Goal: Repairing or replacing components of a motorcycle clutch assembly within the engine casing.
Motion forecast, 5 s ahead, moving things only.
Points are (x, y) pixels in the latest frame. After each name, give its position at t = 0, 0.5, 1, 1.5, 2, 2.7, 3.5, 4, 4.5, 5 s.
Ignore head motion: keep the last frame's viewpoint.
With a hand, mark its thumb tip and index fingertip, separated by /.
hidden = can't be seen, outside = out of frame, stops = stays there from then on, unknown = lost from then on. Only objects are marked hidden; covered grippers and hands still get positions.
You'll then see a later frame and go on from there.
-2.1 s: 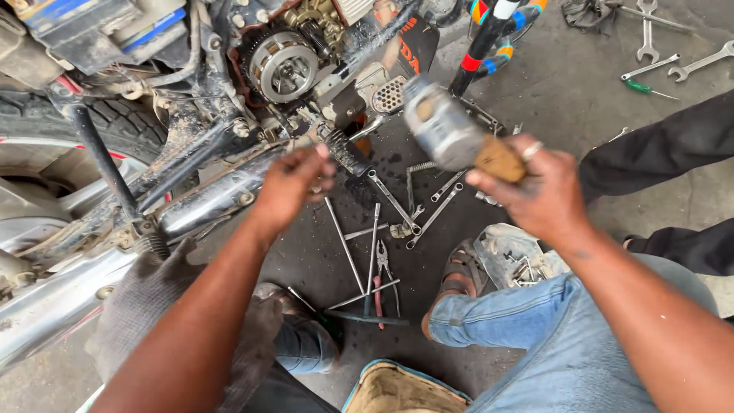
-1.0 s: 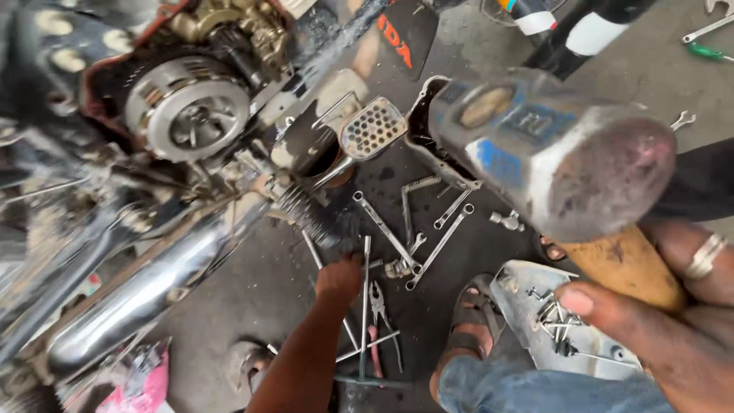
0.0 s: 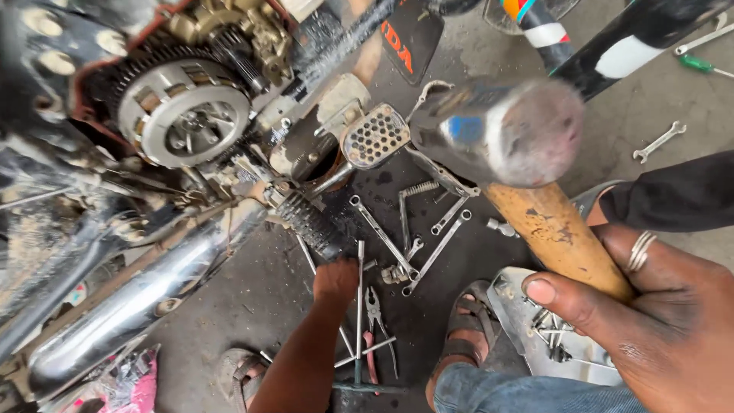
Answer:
steel hammer with wooden handle: (533, 201) (500, 182) (527, 207) (504, 227) (489, 229) (514, 209) (521, 170) (437, 163) (384, 186) (488, 224)
short steel chisel: (365, 267) (318, 328) outside outside outside (173, 221) (210, 123) (211, 125) (204, 124) (253, 109)
left hand: (349, 271)/(349, 269) (360, 290)/(355, 287) outside outside outside (309, 241)/(293, 225) (289, 115)/(289, 99) (287, 115)/(289, 107) (280, 103)/(279, 100) (313, 117)/(317, 104)
right hand: (543, 289)/(560, 256) (499, 251)/(531, 255) (520, 275)/(530, 262) (499, 292)/(514, 272) (492, 301)/(510, 275) (507, 251)/(516, 271) (514, 232)/(503, 238) (415, 215)/(418, 208) (416, 189)/(369, 227) (422, 244)/(425, 244)

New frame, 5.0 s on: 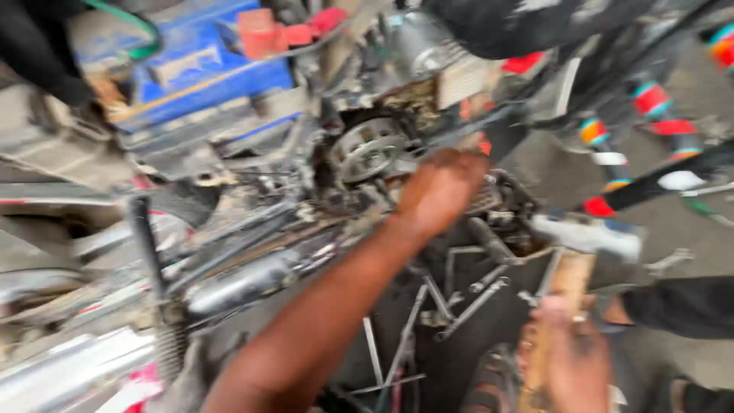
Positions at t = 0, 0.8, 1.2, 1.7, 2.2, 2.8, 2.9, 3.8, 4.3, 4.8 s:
steel hammer with wooden handle: (568, 287) (535, 289) (628, 288) (501, 305) (512, 295) (482, 241) (498, 275) (523, 281) (468, 267) (512, 277)
short steel chisel: (411, 168) (382, 174) hidden hidden hidden hidden hidden (376, 174) stops
left hand: (452, 183)/(459, 175) (438, 188)/(439, 180) (428, 184)/(431, 179) (435, 191)/(440, 175) (436, 184)/(439, 153) (424, 197)/(433, 174) (427, 217)/(439, 196) (445, 200)/(442, 179) (424, 190)/(432, 180) (436, 182)/(439, 171)
right hand: (514, 291)/(508, 294) (554, 295)/(499, 306) (606, 293)/(527, 282) (498, 318)/(468, 345) (524, 308)/(483, 330) (488, 250)/(485, 287) (493, 280)/(487, 309) (530, 285)/(495, 313) (499, 262)/(471, 292) (519, 285)/(488, 314)

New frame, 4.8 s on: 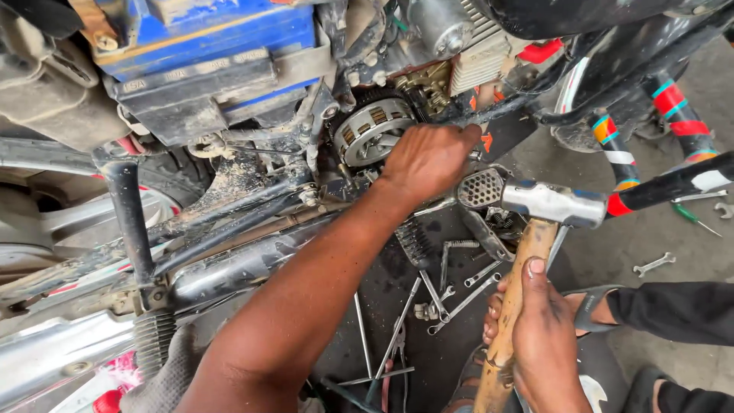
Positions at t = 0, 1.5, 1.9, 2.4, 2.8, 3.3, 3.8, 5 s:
steel hammer with wooden handle: (532, 255) (528, 261) (509, 261) (536, 260) (529, 264) (516, 209) (540, 260) (518, 265)
short steel chisel: (393, 141) (398, 144) (384, 162) (391, 147) hidden hidden hidden hidden
left hand: (458, 154)/(462, 142) (462, 162)/(476, 142) (455, 167)/(459, 158) (456, 164)/(469, 141) (462, 150)/(471, 109) (453, 143)/(463, 108) (472, 150)/(480, 125) (471, 172)/(485, 151)
right hand: (541, 262)/(503, 291) (542, 267)/(502, 293) (511, 252)/(498, 292) (540, 269)/(512, 299) (534, 276)/(509, 305) (534, 220)/(517, 245) (537, 271)/(516, 296) (515, 281)/(499, 304)

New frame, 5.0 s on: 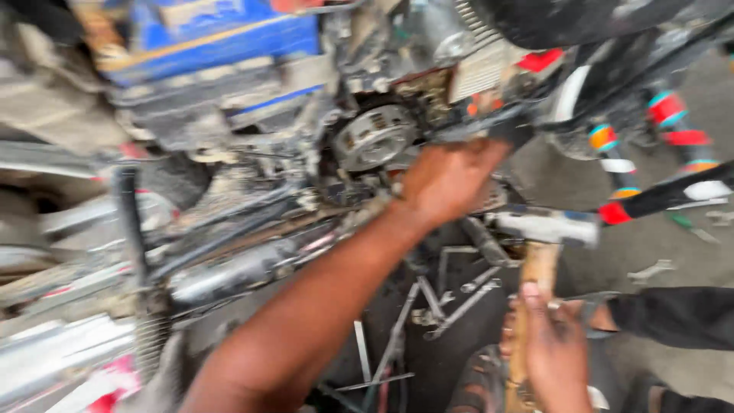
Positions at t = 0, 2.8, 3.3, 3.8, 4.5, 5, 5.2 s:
steel hammer with wooden handle: (537, 273) hidden hidden (378, 338) stops
right hand: (530, 288)/(512, 309) (356, 223)/(369, 214) (367, 223)/(369, 219) (398, 245)/(385, 242) (417, 153)/(413, 142) (401, 147)/(394, 134) (402, 146)/(394, 134)

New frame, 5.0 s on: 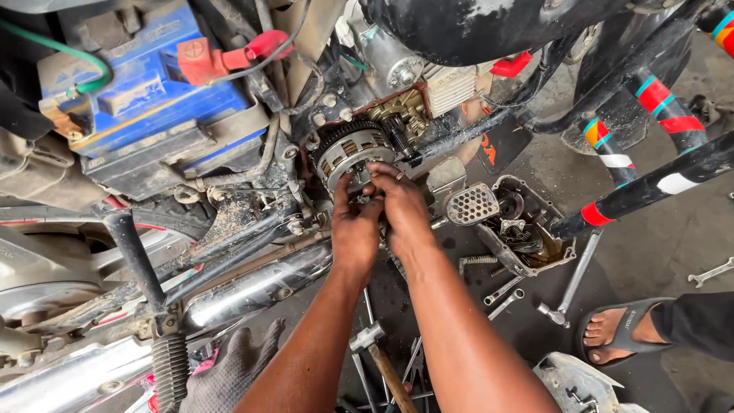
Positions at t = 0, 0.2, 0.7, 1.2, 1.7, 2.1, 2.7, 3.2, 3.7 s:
small metal clutch lock nut: (362, 180) (362, 179) (361, 176) (360, 175) (358, 176) (358, 176) (356, 178) (442, 197) hidden
left hand: (378, 200)/(348, 175) (377, 202)/(348, 175) (375, 200)/(349, 175) (375, 201)/(350, 175) (372, 200)/(346, 175) (368, 200)/(348, 174) (363, 203)/(351, 175) (373, 193)/(376, 190) (389, 200)/(393, 196)
right hand: (373, 178)/(366, 165) (374, 177)/(367, 166) (373, 174)/(364, 164) (373, 174)/(363, 164) (372, 175)/(362, 164) (369, 177)/(360, 166) (360, 177)/(361, 170) (456, 181)/(448, 181) (562, 361)/(563, 365)

